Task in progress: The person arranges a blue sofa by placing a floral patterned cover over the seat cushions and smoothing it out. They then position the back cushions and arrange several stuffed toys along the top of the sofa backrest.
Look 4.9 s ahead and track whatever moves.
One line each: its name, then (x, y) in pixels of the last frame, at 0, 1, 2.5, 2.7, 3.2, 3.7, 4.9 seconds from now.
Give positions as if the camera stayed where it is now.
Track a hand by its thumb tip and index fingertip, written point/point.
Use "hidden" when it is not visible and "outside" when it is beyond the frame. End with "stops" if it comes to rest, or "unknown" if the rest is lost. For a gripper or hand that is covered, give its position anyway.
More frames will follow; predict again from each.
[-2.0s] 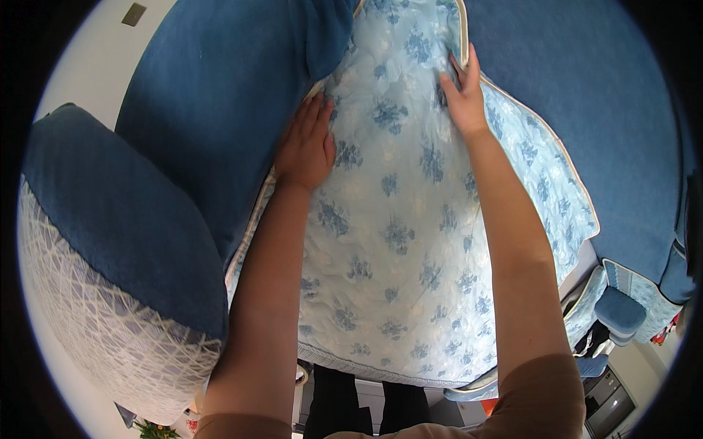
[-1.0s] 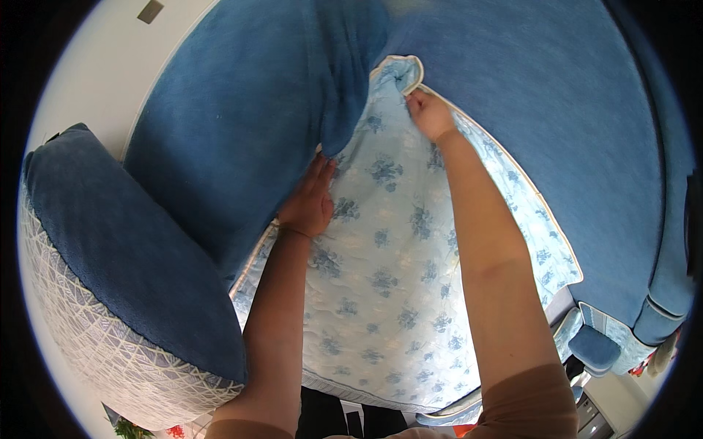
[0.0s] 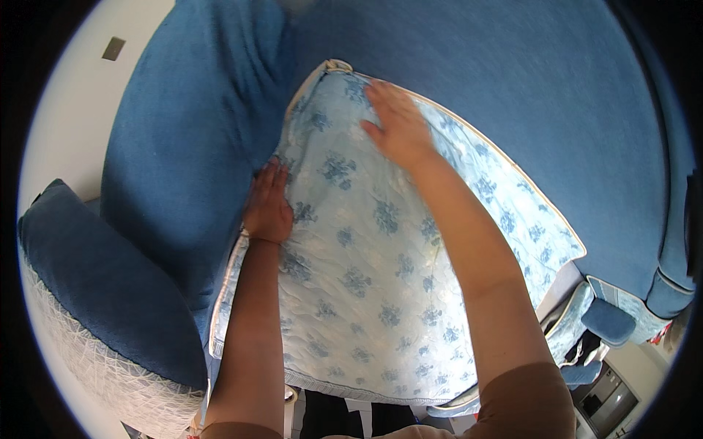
small blue floral seat cover: (373, 241) (390, 243) (385, 240) (380, 240) (380, 235) (385, 249) (413, 263)
long blue floral seat cover: (566, 327) (566, 327) (566, 327) (566, 327) (566, 327) (566, 327) (542, 377)
left hand: (283, 201)/(284, 167) (274, 190)/(277, 158) (271, 192)/(276, 161) (271, 194)/(276, 163) (276, 193)/(276, 166) (222, 338)/(204, 338) (335, 356)/(337, 341)
right hand: (372, 119)/(375, 87) (514, 213)/(523, 197) (549, 239)/(553, 239) (552, 230)/(552, 235) (479, 268)/(503, 254) (373, 389)/(381, 375) (469, 395)/(483, 391)

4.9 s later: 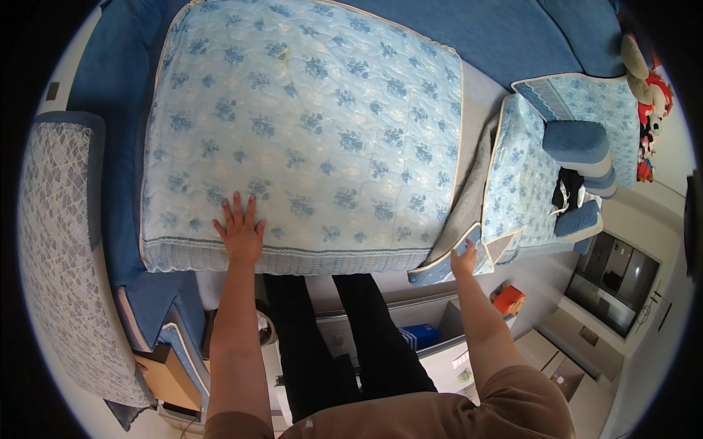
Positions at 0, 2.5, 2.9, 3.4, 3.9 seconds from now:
long blue floral seat cover: (516, 187) (608, 221) (528, 181) (516, 173) (519, 178)
right hand: (451, 251)/(466, 241) (606, 249)/(607, 233) (493, 249)/(496, 234) (484, 232)/(483, 229) (480, 232)/(480, 231)

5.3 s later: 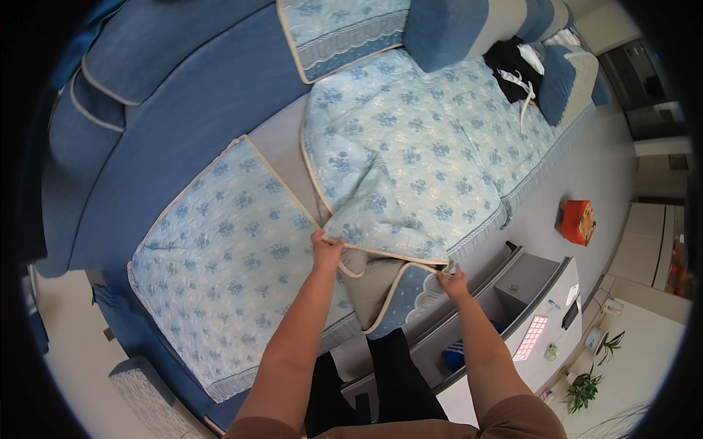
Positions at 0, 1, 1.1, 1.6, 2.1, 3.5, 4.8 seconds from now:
long blue floral seat cover: (401, 165) (407, 179) (397, 180) (292, 218) (305, 225) (320, 218) (314, 202)
left hand: (343, 241)/(326, 234) (326, 241)/(331, 238) (308, 241)/(316, 237) (134, 263)/(136, 258) (237, 315)/(231, 315) (239, 324)/(238, 324) (180, 208)/(175, 212)
right hand: (437, 276)/(459, 262) (378, 389)/(364, 385) (369, 396)/(354, 394) (299, 377)/(289, 370) (294, 349)/(289, 332) (342, 341)/(328, 326) (331, 224)/(330, 201)

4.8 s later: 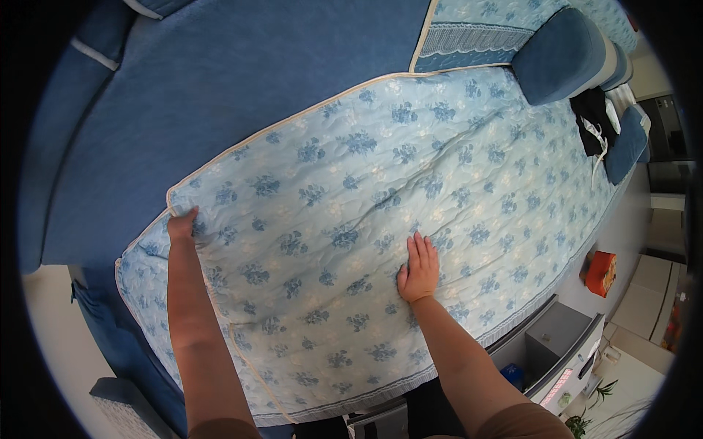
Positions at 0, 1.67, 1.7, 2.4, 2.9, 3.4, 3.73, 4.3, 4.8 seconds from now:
long blue floral seat cover: (379, 230) (352, 244) (351, 243) (350, 243) (350, 243) (349, 243) (349, 241) (362, 234) (364, 236)
left hand: (191, 204)/(184, 207) (255, 237)/(252, 216) (255, 237)/(252, 216) (255, 237)/(252, 216) (252, 228)/(247, 206) (218, 206)/(216, 195) (216, 194)/(215, 195) (217, 195)/(219, 175) (216, 196)/(219, 179)
right hand: (406, 267)/(411, 239) (284, 144)/(286, 136) (282, 143)/(283, 135) (298, 151)/(296, 132) (290, 147)/(297, 137) (292, 149)/(288, 137) (282, 149)/(291, 149) (345, 124)/(350, 102) (357, 114)/(375, 100)

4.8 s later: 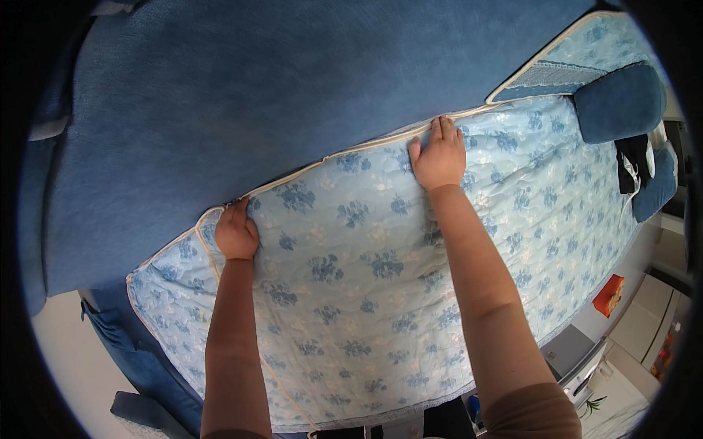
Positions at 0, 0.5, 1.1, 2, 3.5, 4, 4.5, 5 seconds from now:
small blue floral seat cover: (179, 316) (179, 316) (179, 316) (179, 316) (179, 316) (179, 316) (179, 316) (220, 342)
long blue floral seat cover: (406, 263) (407, 262) (407, 261) (407, 249) (438, 261) (449, 299) (441, 317) (391, 319)
left hand: (244, 217)/(246, 197) (244, 214)/(246, 195) (246, 212)/(248, 194) (234, 222)/(227, 204) (275, 307)/(257, 289) (326, 410)/(308, 393) (308, 430)/(295, 415) (278, 412)/(268, 411)
right hand: (419, 136)/(438, 120) (421, 126)/(432, 122) (380, 146)/(392, 133) (357, 235)/(352, 204) (353, 292)/(357, 259) (385, 413)/(372, 402) (410, 405)/(402, 392) (325, 422)/(311, 406)

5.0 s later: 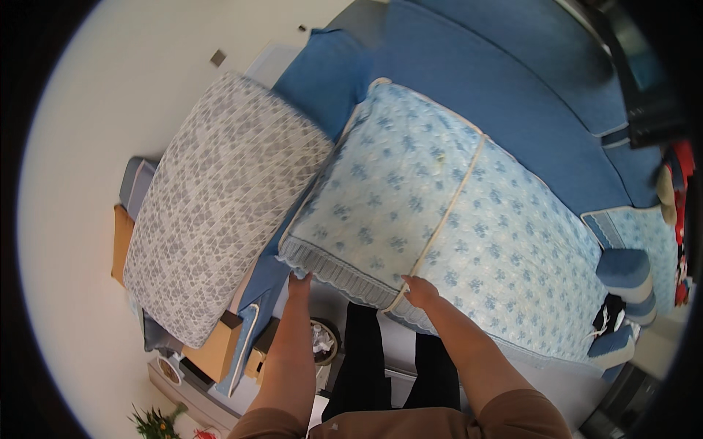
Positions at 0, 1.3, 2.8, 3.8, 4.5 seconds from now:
small blue floral seat cover: (379, 181) (385, 111) stops
grey patterned cushion with blue sides: (220, 203) (233, 202) (400, 245) (465, 227) (465, 227)
plain blue cloth: (324, 82) (324, 82) (324, 82) (324, 82) (316, 106)
left hand: (310, 273)/(291, 267) (289, 281)/(283, 277) (271, 316)/(260, 298) (300, 127)/(290, 108) (296, 117)/(298, 99)
right hand: (407, 295)/(405, 277) (375, 291)/(378, 276) (551, 279)/(560, 261) (416, 126)/(419, 119) (384, 79)/(386, 78)

